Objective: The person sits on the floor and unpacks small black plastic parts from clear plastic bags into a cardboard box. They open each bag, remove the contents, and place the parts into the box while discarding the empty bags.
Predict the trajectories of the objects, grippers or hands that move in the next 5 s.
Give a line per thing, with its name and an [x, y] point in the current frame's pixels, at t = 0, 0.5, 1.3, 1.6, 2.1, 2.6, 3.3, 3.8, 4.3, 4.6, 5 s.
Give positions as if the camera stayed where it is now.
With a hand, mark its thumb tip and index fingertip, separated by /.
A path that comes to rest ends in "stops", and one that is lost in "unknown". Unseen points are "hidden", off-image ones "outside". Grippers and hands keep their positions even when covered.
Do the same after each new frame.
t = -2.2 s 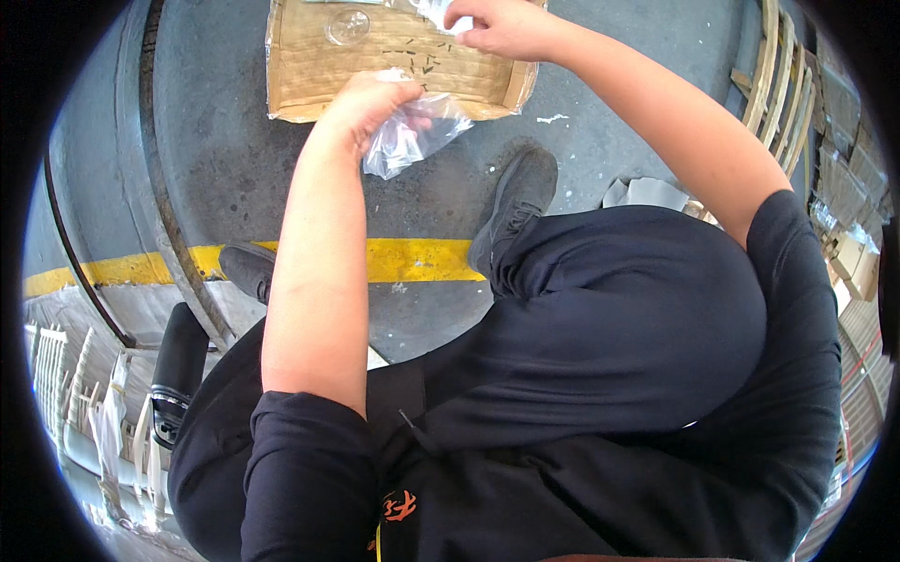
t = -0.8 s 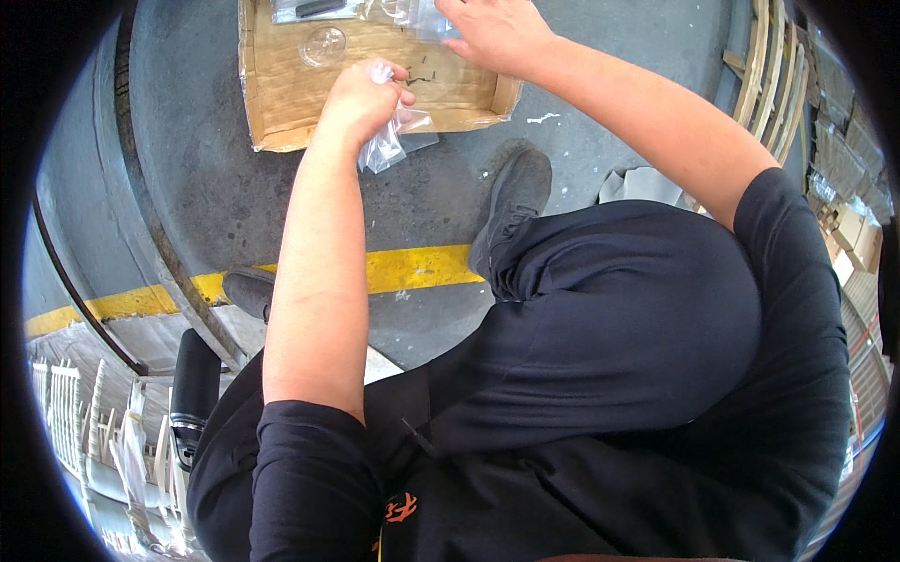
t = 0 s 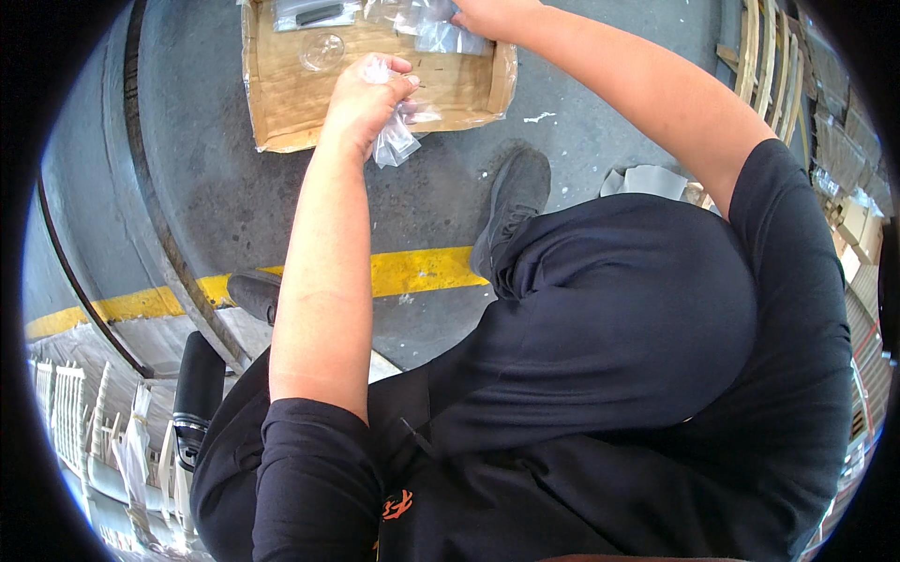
crumpled bunch of empty clear plastic bags: [395, 135] [390, 124] [404, 94] [404, 94] [403, 132] [402, 136] [398, 139] [397, 135] [396, 137] [405, 138] [362, 132]
small clear plastic bag: [433, 17] [428, 18] [463, 26] [457, 31] [430, 65] [431, 82] [434, 86] [437, 89] [437, 92] [439, 101] hidden
left hand: [417, 82]/[409, 69] [401, 68]/[391, 58] [435, 21]/[432, 23] [429, 20]/[427, 21] [403, 71]/[411, 68] [403, 85]/[403, 86] [403, 90]/[407, 92] [400, 89]/[409, 93] [396, 90]/[403, 94] [418, 88]/[419, 87] [363, 79]/[363, 76]
right hand: [459, 9]/outside [468, 1]/[471, 3] outside/[455, 12] [464, 3]/[446, 22] [456, 65]/[458, 79] [461, 97]/[470, 114] [463, 109]/[471, 123] [467, 107]/[475, 126] [466, 108]/[476, 130] [472, 134]/[482, 145] [449, 7]/outside

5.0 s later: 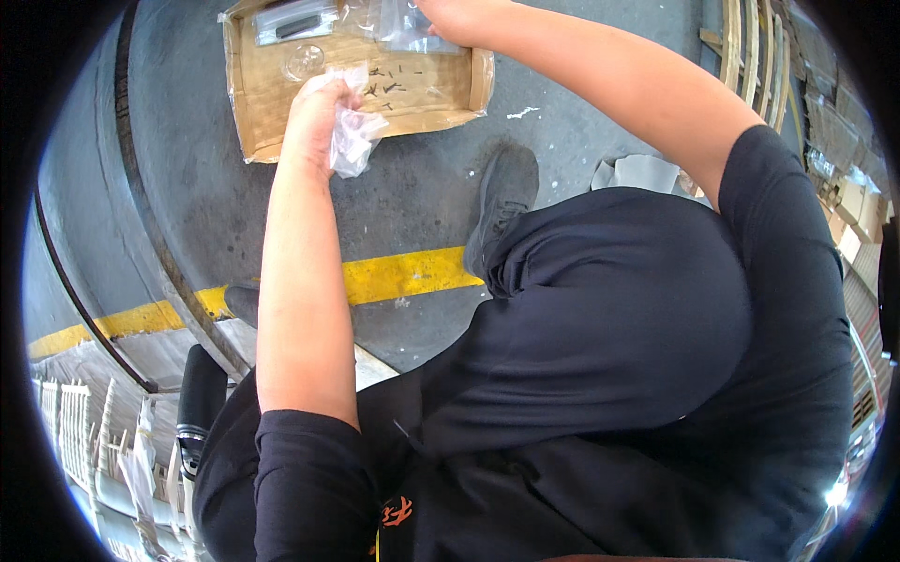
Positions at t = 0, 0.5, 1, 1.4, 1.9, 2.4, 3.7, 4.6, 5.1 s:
crumpled bunch of empty clear plastic bags: [353, 133] [370, 132] [416, 124] [410, 91] [418, 88] [434, 108] [447, 24] hidden hidden
shallow cardboard box: [359, 73] [359, 73] [359, 73] [359, 73] [359, 73] [359, 73] [359, 73] [367, 52] [377, 54]
small clear plastic bag: [408, 24] [429, 28] [435, 27] [424, 12] [436, 15] [458, 51] [455, 4] hidden hidden
left hand: [352, 81]/[353, 79] [384, 83]/[378, 74] [448, 67]/[420, 37] [425, 31]/[419, 26] [441, 25]/[434, 24] [458, 54]/[457, 50] outside unknown
right hand: [434, 9]/[434, 1] [447, 9]/[447, 8] [446, 8]/outside [454, 10]/[457, 13] [457, 17]/[443, 6] [466, 41]/[432, 26] [438, 30]/[437, 42] outside [504, 23]/[502, 19]

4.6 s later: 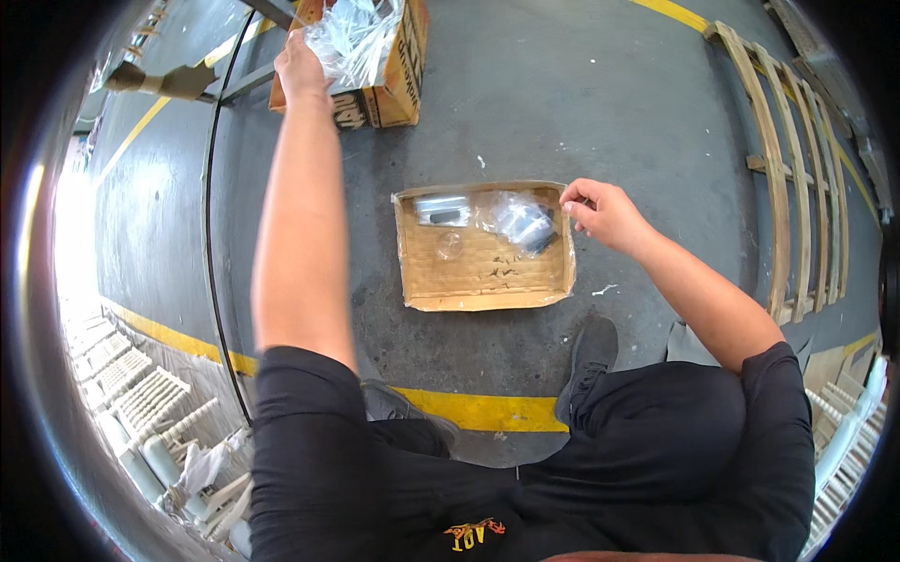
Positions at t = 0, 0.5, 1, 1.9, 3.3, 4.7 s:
crumpled clear plastic parts bags: hidden hidden [513, 217] [512, 215] [482, 241] [439, 271]
left hand: [296, 26]/[307, 36] [414, 168]/[418, 166] [442, 254]/[422, 238] [467, 209]/[460, 213] [472, 253]/[473, 247] [436, 258]/[443, 263]
right hand: [567, 206]/[565, 207] [574, 222]/[573, 218] [539, 231]/[536, 213] [536, 224]/[532, 219] [525, 248]/[523, 239] [539, 233]/[536, 218]

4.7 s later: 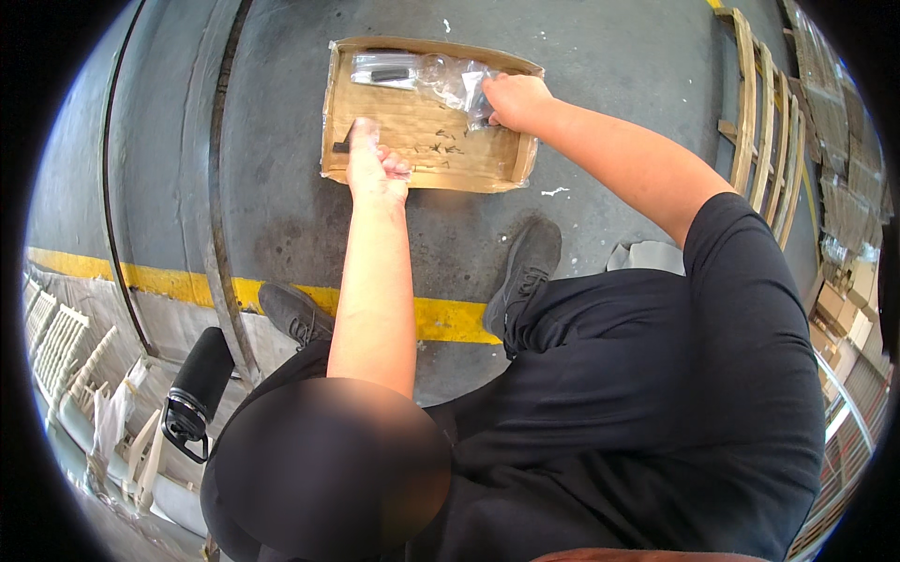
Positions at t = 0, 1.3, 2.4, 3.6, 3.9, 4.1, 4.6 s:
crumpled clear plastic parts bags: [367, 140] [353, 129] [325, 109] [351, 128] [334, 138] [329, 132] [326, 139]
clear plastic bag for black parts: hidden hidden hidden [480, 92] [456, 86] [458, 87] [460, 93]
left hand: [366, 125]/[374, 131] [345, 128]/[343, 137] [321, 116]/[316, 121] [327, 132]/[328, 137] [308, 127]/[311, 141] [307, 123]/[304, 137] [312, 127]/[301, 127]
right hand: [492, 116]/[492, 100] [401, 96]/[409, 97] [492, 102]/[493, 99] [434, 83]/[442, 96] [487, 99]/[496, 86] [488, 101]/[500, 89] [499, 86]/[504, 91]

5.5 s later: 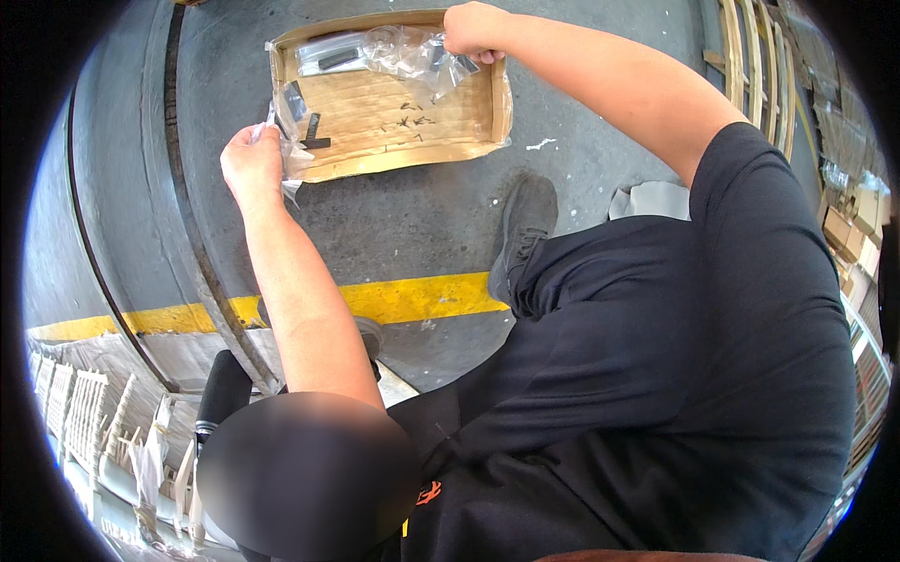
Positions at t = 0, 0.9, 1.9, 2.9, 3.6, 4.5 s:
crumpled clear plastic parts bags: [287, 152] [286, 135] [287, 140] [292, 125] [283, 135] [354, 159]
clear plastic bag for black parts: [426, 60] [419, 62] [417, 61] [422, 59] [413, 61] [335, 67]
left hand: [267, 129]/[261, 129] [252, 113]/[252, 119] [275, 114]/[270, 117] [274, 107]/[268, 121] [274, 115]/[270, 118] [330, 102]/[355, 117]
right hand: [449, 48]/[465, 59] [450, 51]/[455, 51] [453, 53]/[449, 53] [454, 52]/[449, 51] [451, 50]/[438, 50] [359, 49]/[366, 55]

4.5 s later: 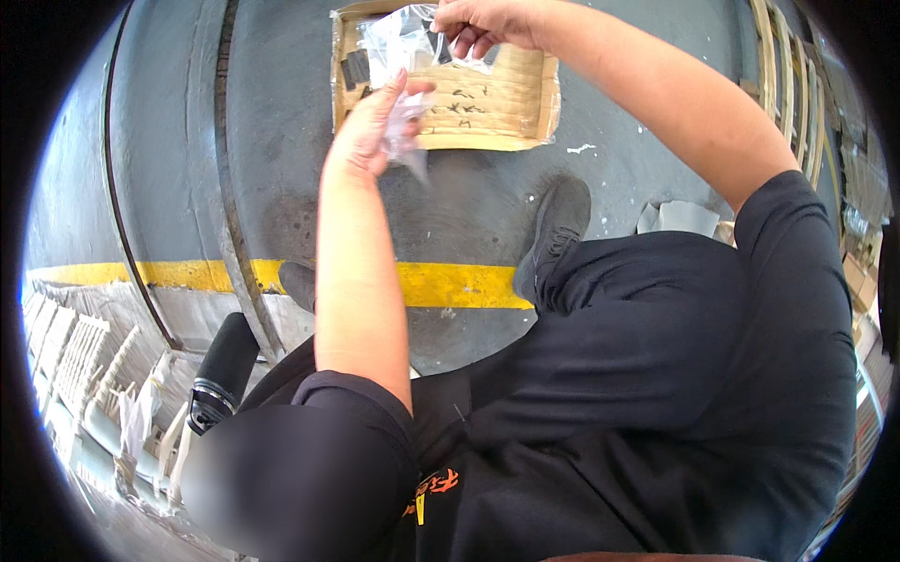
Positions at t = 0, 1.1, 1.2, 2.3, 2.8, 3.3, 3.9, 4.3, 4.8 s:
crumpled clear plastic parts bags: [406, 129] [385, 110] [390, 111] [439, 119] [470, 130] [509, 104] [402, 87] [356, 81] [355, 83]
clear plastic bag for black parts: [399, 39] [372, 59] [367, 64] hidden hidden hidden hidden hidden hidden
clear plastic bag for a black strip: [475, 56] [475, 56] [475, 56] [473, 48] [492, 52] [473, 44] [377, 57] [327, 42] [328, 45]
left hand: [392, 69]/[412, 90] [355, 76]/[386, 64] [364, 77]/[385, 67] [421, 80]/[428, 90] [475, 88]/[479, 95] [474, 41]/[494, 54] [352, 62]/[365, 61] [319, 60]/[332, 51] [324, 55]/[332, 52]
right hand: [425, 25]/[431, 33] [374, 50]/[381, 58] [383, 59]/[394, 65] [496, 46]/[500, 50] [500, 42]/[507, 45] [488, 34]/[494, 38] [428, 37]/[434, 28] [466, 74]/[448, 62] [480, 93]/[477, 92]

